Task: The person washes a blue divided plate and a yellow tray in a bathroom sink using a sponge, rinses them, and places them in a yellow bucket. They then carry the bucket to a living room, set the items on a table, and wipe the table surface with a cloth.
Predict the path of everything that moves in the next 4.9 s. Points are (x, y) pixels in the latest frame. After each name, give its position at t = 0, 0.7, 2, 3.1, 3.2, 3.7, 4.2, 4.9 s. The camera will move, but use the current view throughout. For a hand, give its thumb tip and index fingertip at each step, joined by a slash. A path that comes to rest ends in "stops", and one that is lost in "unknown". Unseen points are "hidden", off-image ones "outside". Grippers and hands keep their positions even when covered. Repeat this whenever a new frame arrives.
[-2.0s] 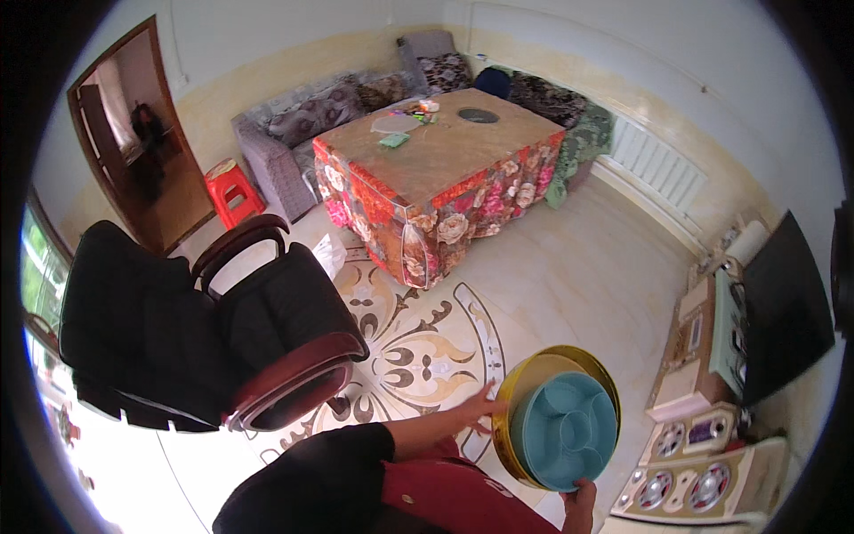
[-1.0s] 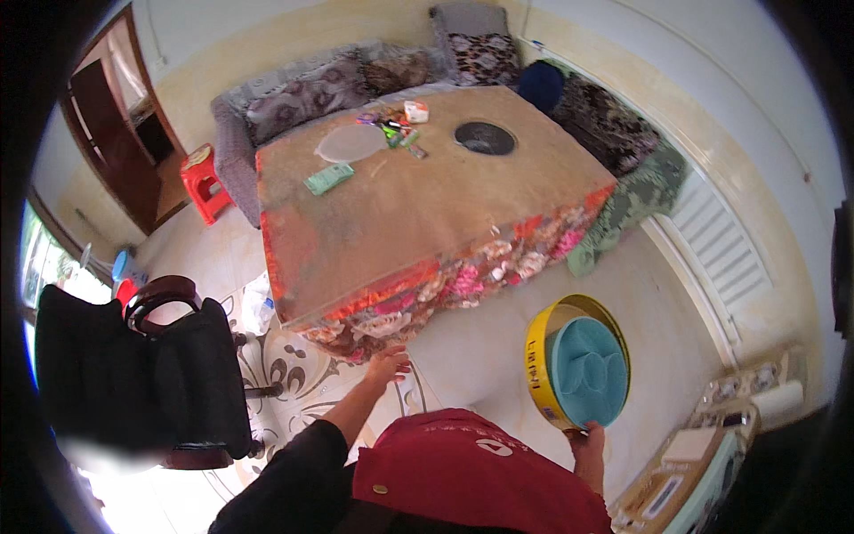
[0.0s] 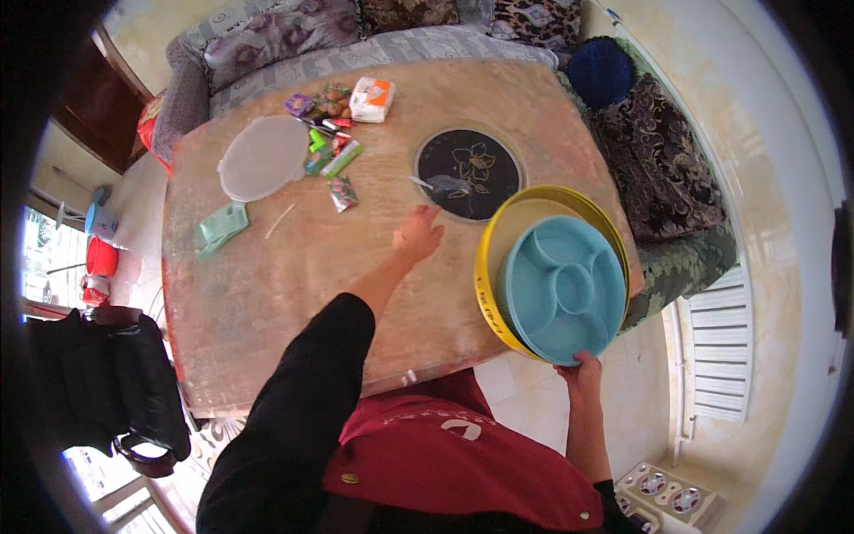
yellow round tray with blue divided plate: (555, 278) (542, 175) (474, 161) stops
translucent round plastic lid: (264, 158) (264, 158) (264, 158) (298, 201) (317, 211) (387, 263) (385, 312) (360, 278)
left hand: (440, 230)/(437, 210) (444, 216)/(447, 206) (297, 201)/(294, 189) (242, 253)/(248, 252) (272, 262)/(278, 261) (309, 264)/(305, 262) (320, 317)/(323, 305) (363, 267)/(334, 231)
right hand: (577, 354)/(571, 346) (587, 239)/(579, 238) (516, 256)/(513, 260) (420, 183)/(404, 186) (428, 184)/(403, 190) (472, 209)/(451, 215) (451, 276)/(436, 274) (443, 287)/(422, 252)

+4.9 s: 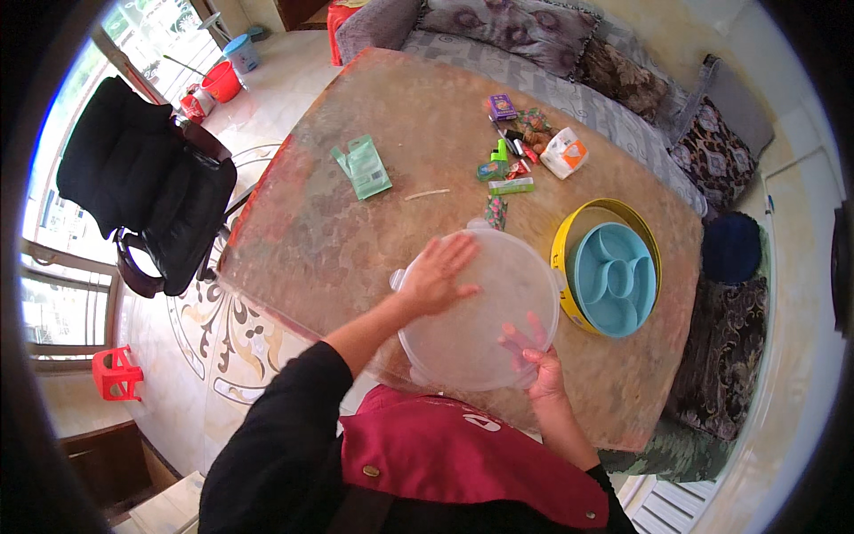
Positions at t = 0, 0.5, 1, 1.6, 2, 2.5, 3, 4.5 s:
translucent round plastic lid: (478, 308) (462, 306) (454, 297) (456, 308) (446, 304) stops
left hand: (476, 294)/(474, 247) (440, 268)/(429, 231) (426, 294)/(421, 260) (317, 417)/(297, 400) (240, 451)/(226, 443) (191, 426)/(189, 424) (155, 413)/(158, 416) (101, 231)/(103, 231)
right hand: (526, 356)/(528, 316) (506, 358)/(513, 317) (501, 332)/(502, 302) (473, 342)/(475, 344) (287, 380)/(291, 375) (212, 316)/(216, 312) (111, 311)/(112, 309) (94, 207)/(97, 205)

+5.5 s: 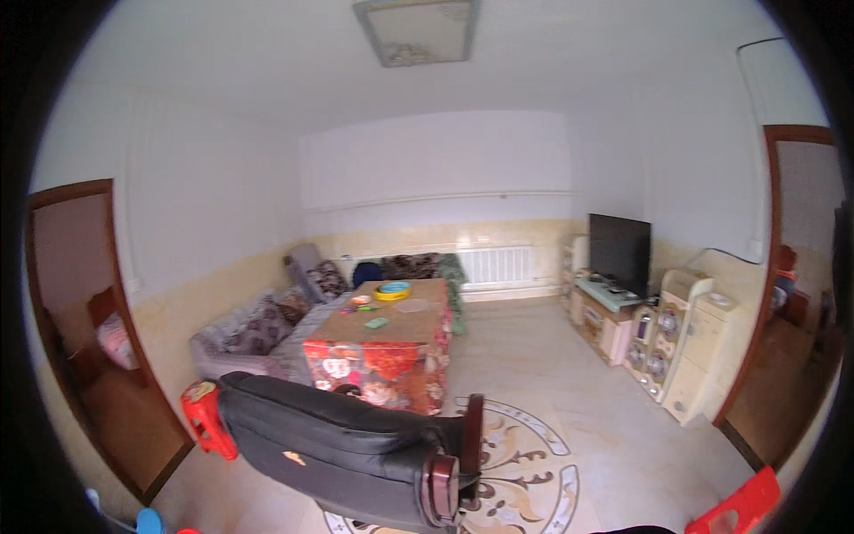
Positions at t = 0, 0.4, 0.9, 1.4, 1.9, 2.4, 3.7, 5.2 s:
left hand: outside outside outside/(484, 532) outside outside outside (490, 372)/(486, 372) (620, 493)/(620, 503)
right hand: outside outside outside outside outside (613, 480)/(616, 483) (573, 352)/(574, 353) (538, 470)/(536, 477)

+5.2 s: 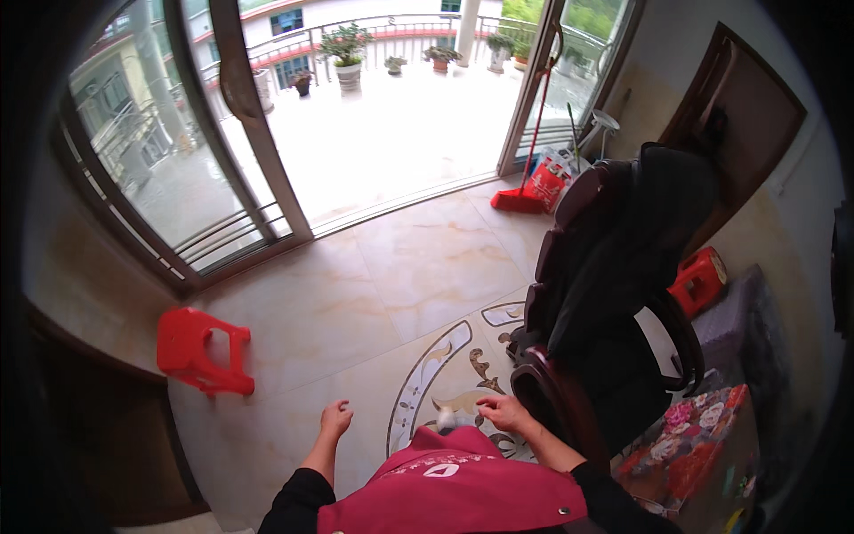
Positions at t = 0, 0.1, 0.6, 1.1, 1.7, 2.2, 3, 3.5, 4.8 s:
mop with green and metal handle: (574, 133) (574, 133) (574, 133) (574, 133) (574, 133) (574, 133) (574, 133) (574, 133) (592, 157)
left hand: (350, 413)/(347, 404) (360, 380)/(358, 371) (317, 305)/(317, 302) (376, 177)/(376, 178) (512, 171)/(512, 175) (550, 166)/(548, 170) (570, 172)/(564, 175) (580, 161)/(566, 161) (592, 148)/(591, 153)
right hand: (480, 411)/(477, 405) (482, 381)/(481, 377) (446, 247)/(445, 248) (532, 258)/(529, 260) (596, 250)/(594, 252) (631, 241)/(630, 245) (645, 203)/(644, 205) (632, 194)/(631, 196) (593, 222)/(593, 224)

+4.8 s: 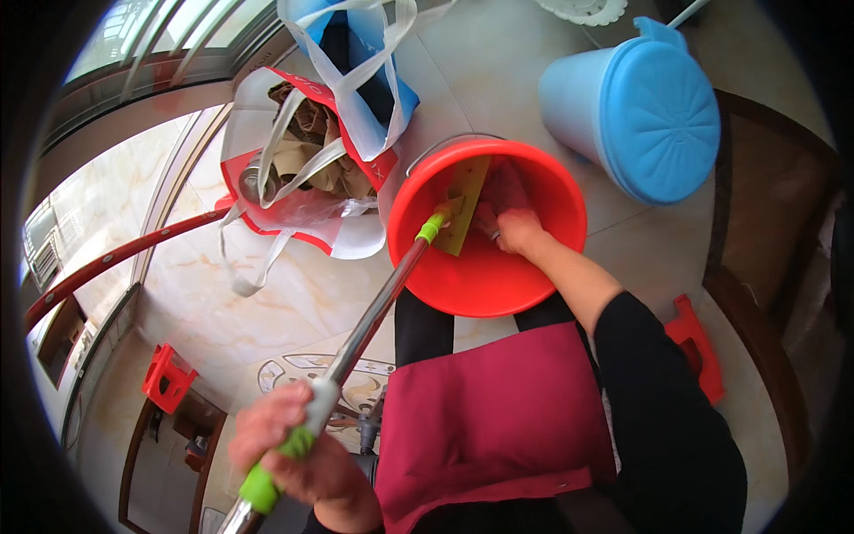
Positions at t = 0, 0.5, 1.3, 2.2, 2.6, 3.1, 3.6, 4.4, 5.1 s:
yellow and grey cloth: (496, 218) (580, 366) outside outside outside (539, 467) (459, 521) outside (219, 519)
mop with green and metal handle: (358, 336) (264, 352) (195, 197) stops
left hand: (262, 462)/(282, 434) (281, 299)/(291, 293) (560, 430)/(580, 383) outside outside (533, 473)/(504, 450) (493, 485)/(427, 444) outside outside/(210, 525)
right hand: (501, 237)/(505, 231) (635, 433)/(612, 427) unknown

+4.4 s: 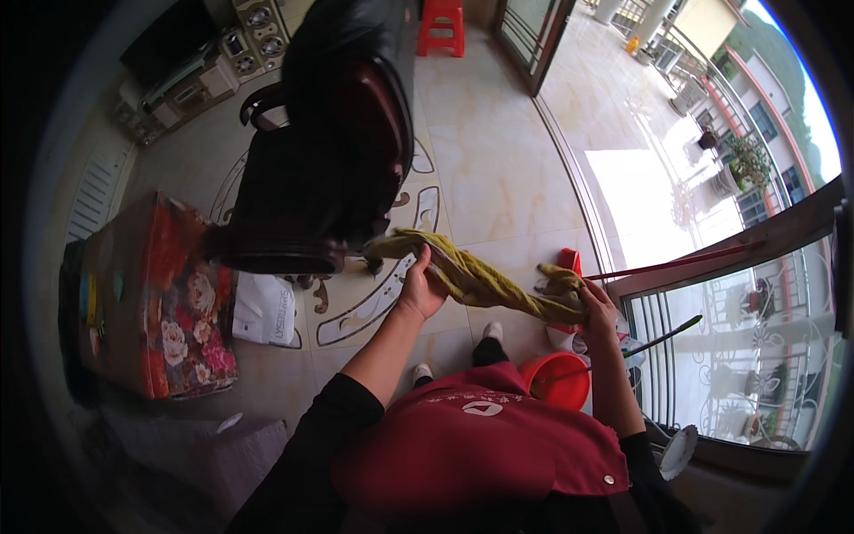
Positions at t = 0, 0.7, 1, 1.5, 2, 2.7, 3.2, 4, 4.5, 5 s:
yellow and grey cloth: (483, 282) (534, 115) (528, 75) (478, 27) (382, 25) (278, 51) (199, 99) (135, 234) (138, 236) (130, 238)
left hand: (425, 243)/(448, 240) (545, 97)/(543, 101) (523, 75)/(522, 78) (468, 20)/(469, 20) (370, 29)/(364, 33) (274, 65)/(268, 68) (192, 114)/(192, 120) (143, 221)/(145, 236) (136, 234)/(134, 243) (132, 226)/(128, 237)
right hand: (584, 288)/(580, 279) (540, 135)/(532, 130) (534, 57)/(527, 62) (505, 26)/(505, 28) (385, 2)/(385, 4) (283, 38)/(277, 42) (187, 91)/(190, 92) (138, 166)/(138, 170) (112, 228)/(111, 234) (109, 259)/(102, 265)

